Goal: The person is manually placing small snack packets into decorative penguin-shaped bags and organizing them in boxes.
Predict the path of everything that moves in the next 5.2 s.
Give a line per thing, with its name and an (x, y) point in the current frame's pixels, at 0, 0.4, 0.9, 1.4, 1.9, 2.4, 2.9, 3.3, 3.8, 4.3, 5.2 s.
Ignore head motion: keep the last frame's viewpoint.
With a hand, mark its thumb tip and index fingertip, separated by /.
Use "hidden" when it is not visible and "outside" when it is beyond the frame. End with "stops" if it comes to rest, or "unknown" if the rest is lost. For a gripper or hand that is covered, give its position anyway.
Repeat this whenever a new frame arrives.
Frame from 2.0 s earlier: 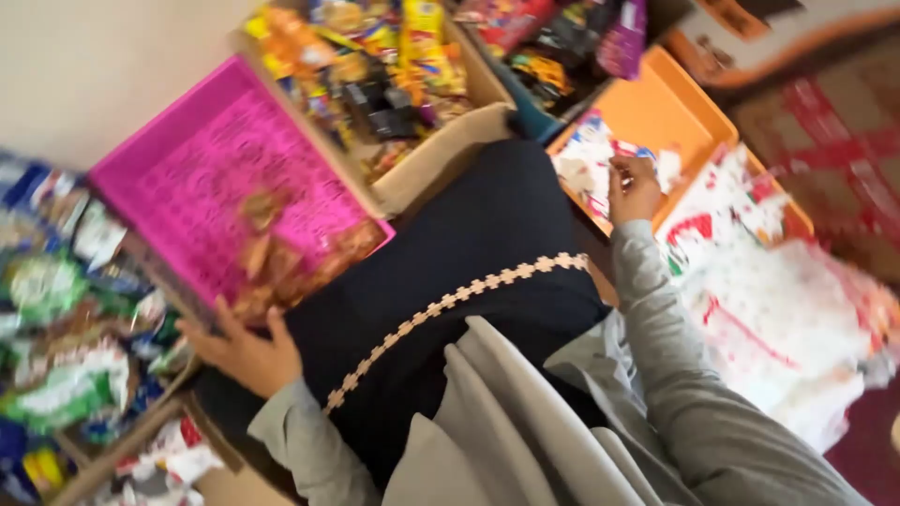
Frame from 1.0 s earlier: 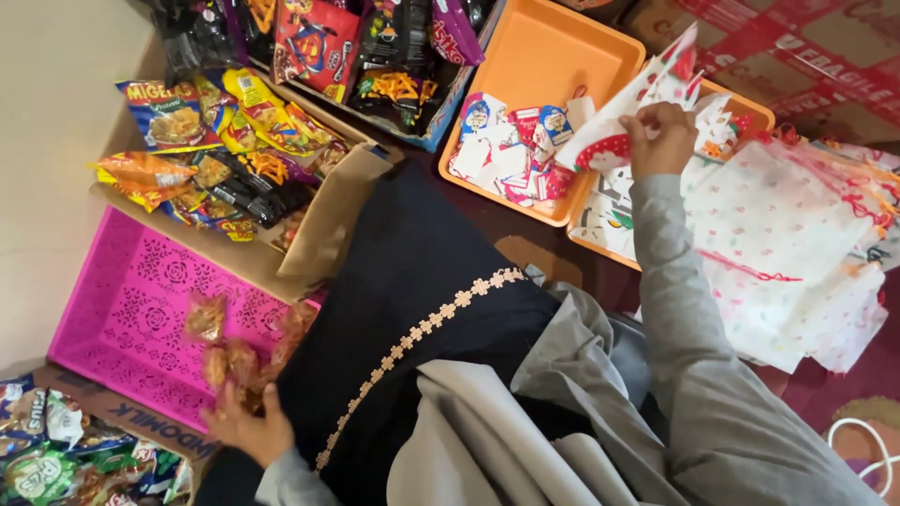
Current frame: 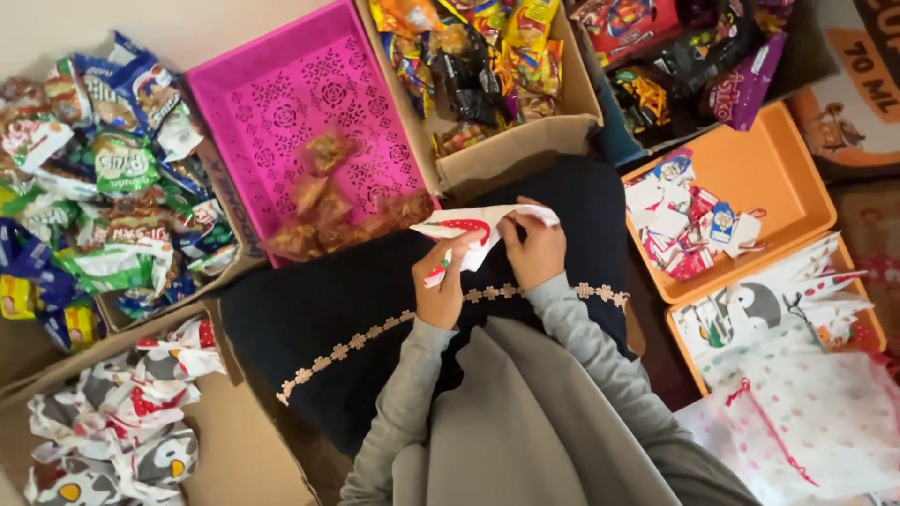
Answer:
white and red strawberry-print gift bag: (471, 232) (454, 231) (434, 248) (465, 211) (422, 237) (427, 241) (254, 249) (260, 249) (257, 248) (300, 261) (342, 297)
clear packet of brown snacks: (405, 211) (405, 211) (405, 211) (405, 211) (405, 211) (405, 211) (405, 211) (397, 204) (364, 213) (316, 298) (374, 295)
left hand: (463, 241)/(481, 227) (429, 241)/(420, 234) (395, 250)/(402, 241) (343, 260)/(342, 250) (414, 256)/(404, 250) (423, 271)/(421, 247) (249, 285)/(222, 273) (259, 276)/(243, 267) (260, 271)/(243, 257) (329, 287)/(306, 256) (365, 323)/(355, 274)
right hand: (501, 219)/(508, 217) (485, 220)/(480, 213) (484, 233)/(490, 222) (521, 202)/(533, 201) (461, 240)/(469, 241) (427, 262)/(419, 264) (410, 223)/(385, 226) (396, 201)/(401, 197) (382, 203)/(383, 188) (328, 280)/(316, 278) (389, 278)/(376, 278)

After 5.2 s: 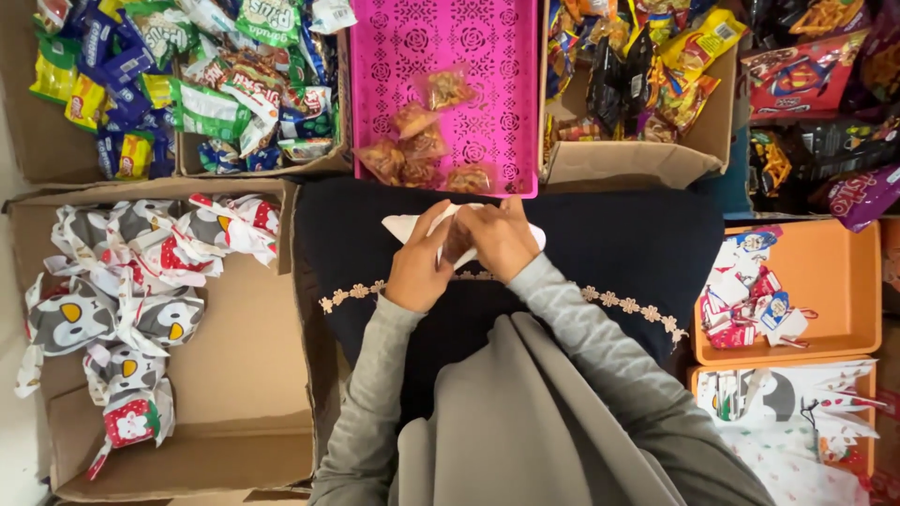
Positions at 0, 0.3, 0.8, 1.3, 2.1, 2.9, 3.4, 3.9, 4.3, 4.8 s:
white and red strawberry-print gift bag: (439, 229) (440, 225) (458, 222) (440, 224) (311, 163) (438, 235) (437, 230) (437, 253) (431, 250) (420, 243)
clear packet of brown snacks: (457, 242) (456, 237) (453, 228) (451, 219) (319, 159) hidden hidden hidden hidden hidden
orange and green mixed nut packet: (253, 87) (253, 87) (253, 87) (253, 87) (212, 112) (437, 218) (453, 246) hidden hidden hidden
left hand: (444, 264)/(455, 214) (440, 266)/(445, 211) (442, 267)/(449, 209) (431, 256)/(433, 207) (227, 121)/(181, 123) (414, 237)/(419, 208) (429, 228)/(427, 221) (421, 241)/(420, 237) (452, 254)/(455, 251) (435, 251)/(434, 249)
right hand: (475, 231)/(465, 226) (453, 234)/(444, 223) (449, 246)/(445, 237) (482, 211)/(459, 203) (333, 151)/(321, 136) (448, 232)/(445, 222) (469, 245)/(469, 231) (440, 249)/(439, 235) (453, 255)/(461, 254) (449, 244)/(445, 242)

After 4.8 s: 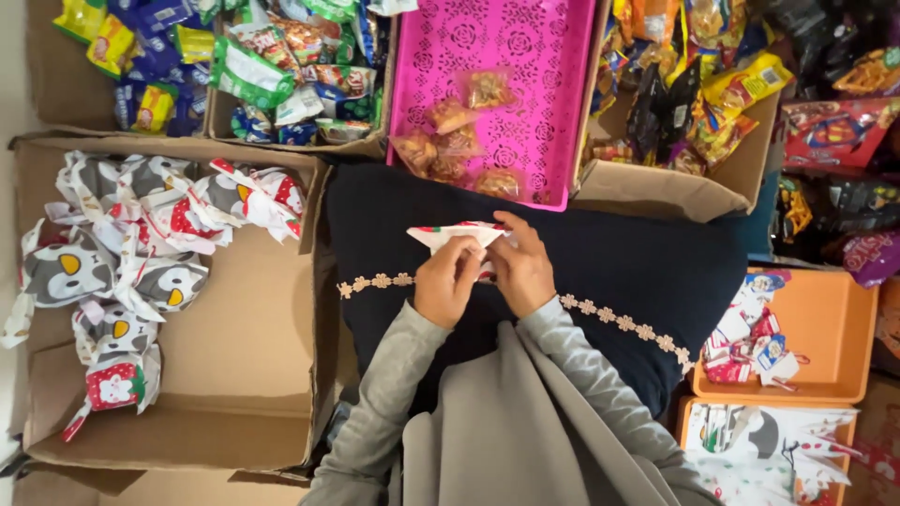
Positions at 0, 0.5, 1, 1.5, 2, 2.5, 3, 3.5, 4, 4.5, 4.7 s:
white and red strawberry-print gift bag: (464, 242) (453, 226) (296, 156) (206, 127) (237, 125) (443, 203) (523, 277) (516, 264) (520, 251) (531, 254) (534, 251)
orange and green mixed nut packet: hidden (470, 240) (298, 144) (202, 108) (238, 108) hidden hidden hidden hidden hidden hidden
dark blue cookie packet: hidden hidden (196, 92) (190, 79) (127, 65) (443, 217) (528, 261) (523, 270) (533, 253) hidden hidden
left hand: (481, 252)/(482, 250) (398, 226)/(392, 219) (184, 103)/(175, 99) (207, 90)/(211, 77) (124, 65)/(130, 74) (432, 212)/(431, 195) (502, 254)/(496, 234) (503, 256)/(504, 233) (510, 257)/(511, 236) (525, 277)/(514, 215) (514, 270)/(485, 201)
right hand: (490, 246)/(486, 244) (499, 239)/(484, 226) (327, 161)/(298, 121) (227, 116)/(203, 77) (249, 113)/(236, 79) (458, 231)/(454, 210) (545, 268)/(546, 252) (528, 277)/(531, 266) (517, 255)/(544, 255) (532, 274)/(542, 234) (543, 262)/(550, 232)

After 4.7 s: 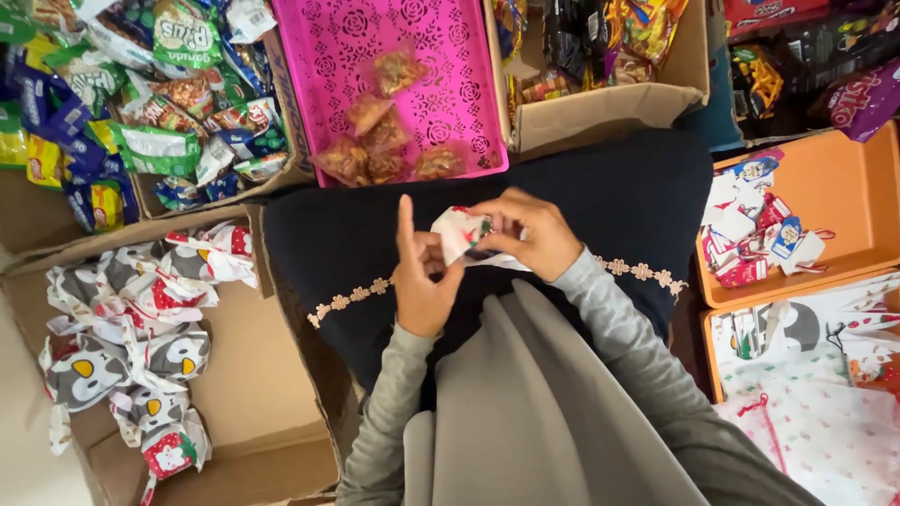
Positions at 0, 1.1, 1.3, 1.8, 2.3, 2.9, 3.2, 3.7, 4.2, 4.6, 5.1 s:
white and red strawberry-print gift bag: (467, 235) (486, 238) (471, 237) (539, 279) (569, 290) (615, 231) (698, 254) (720, 263) (707, 273) (625, 260) (569, 266)
blue and white gift tag: (785, 239) (785, 239) (785, 239) (785, 239) (785, 239) (785, 239) (807, 228) (789, 240) (697, 248) (643, 225) (560, 217)
left hand: (455, 259)/(399, 203) (460, 260)/(461, 224) (485, 263)/(450, 208) (535, 275)/(532, 268) (569, 263)/(568, 266) (620, 191)/(614, 199) (719, 225)/(706, 231) (751, 235)/(735, 234) (740, 243)/(722, 246) (639, 232)/(628, 233) (563, 249)/(569, 243)
right hand: (481, 242)/(476, 211) (498, 239)/(492, 220) (469, 264)/(463, 250) (554, 208)/(556, 202) (768, 189)/(771, 185) (776, 197)/(786, 198) (824, 216)/(830, 213) (872, 215)/(865, 211) (759, 213)/(785, 201) (701, 190)/(702, 194) (581, 182)/(570, 174)

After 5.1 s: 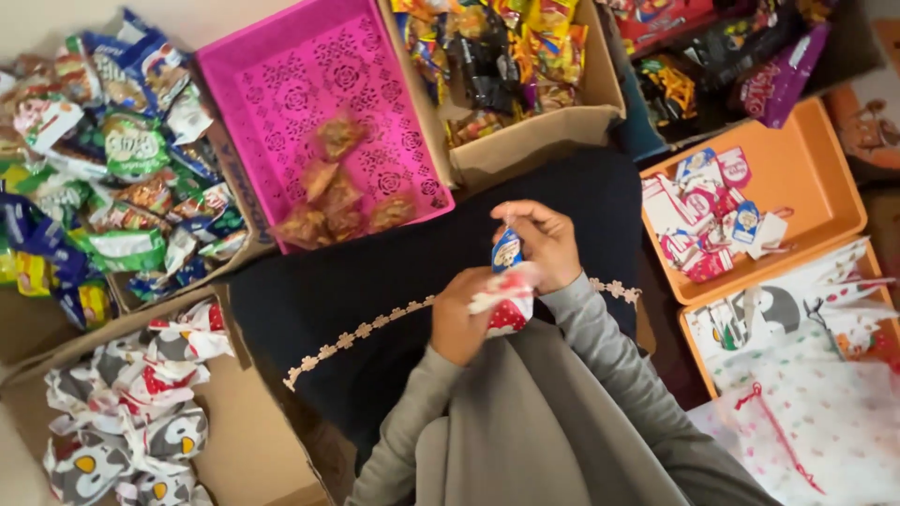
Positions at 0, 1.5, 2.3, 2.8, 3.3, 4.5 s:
white and red strawberry-print gift bag: (506, 302) (425, 299) (430, 288) (433, 278) (430, 280) (414, 279)
blue and white gift tag: (506, 249) (478, 301) (467, 287) (467, 243) (458, 264) hidden
left hand: (498, 287)/(503, 280) (431, 284)/(430, 278) (437, 267)/(434, 262) (461, 281)/(418, 232) (447, 266)/(442, 261) (442, 279)/(421, 244)
right hand: (507, 219)/(495, 214) (437, 276)/(439, 271) (441, 270)/(434, 255) (449, 264)/(449, 252) (444, 246)/(428, 248) (425, 265)/(425, 261)

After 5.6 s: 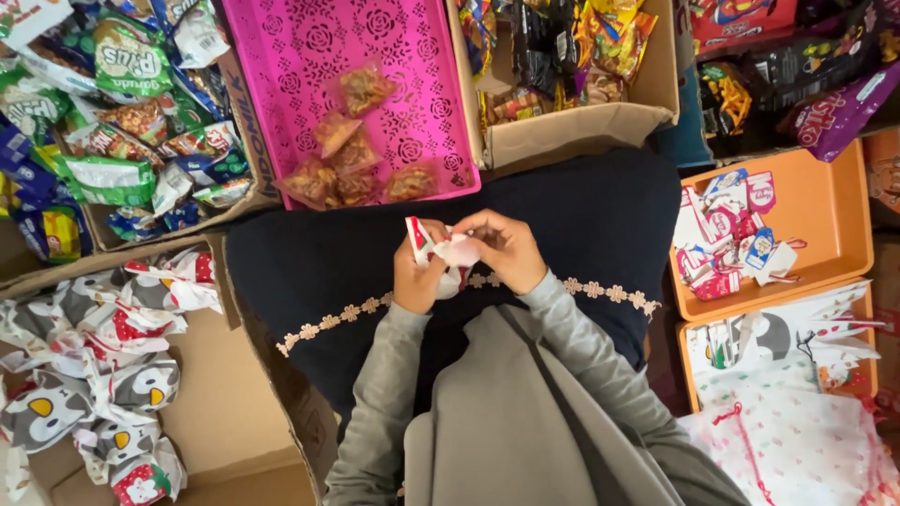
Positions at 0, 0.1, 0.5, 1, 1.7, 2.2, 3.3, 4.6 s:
white and red strawberry-print gift bag: (447, 260) (446, 262) (455, 257) (458, 268) (465, 261) (467, 252) (174, 340) outside
blue and white gift tag: hidden hidden hidden hidden (493, 278) hidden (156, 318) hidden
left hand: (446, 251)/(442, 248) (446, 250)/(446, 250) (452, 258)/(461, 266) (467, 259)/(470, 245) (458, 257)/(454, 247) (441, 276)/(440, 287) (199, 357)/(157, 352) (54, 356)/outside
right hand: (458, 238)/(454, 226) (455, 243)/(455, 235) (477, 232)/(466, 221) (446, 288)/(439, 281) (477, 248)/(472, 261) (507, 196)/(505, 193) (640, 129)/(663, 127) (654, 112)/(688, 127)

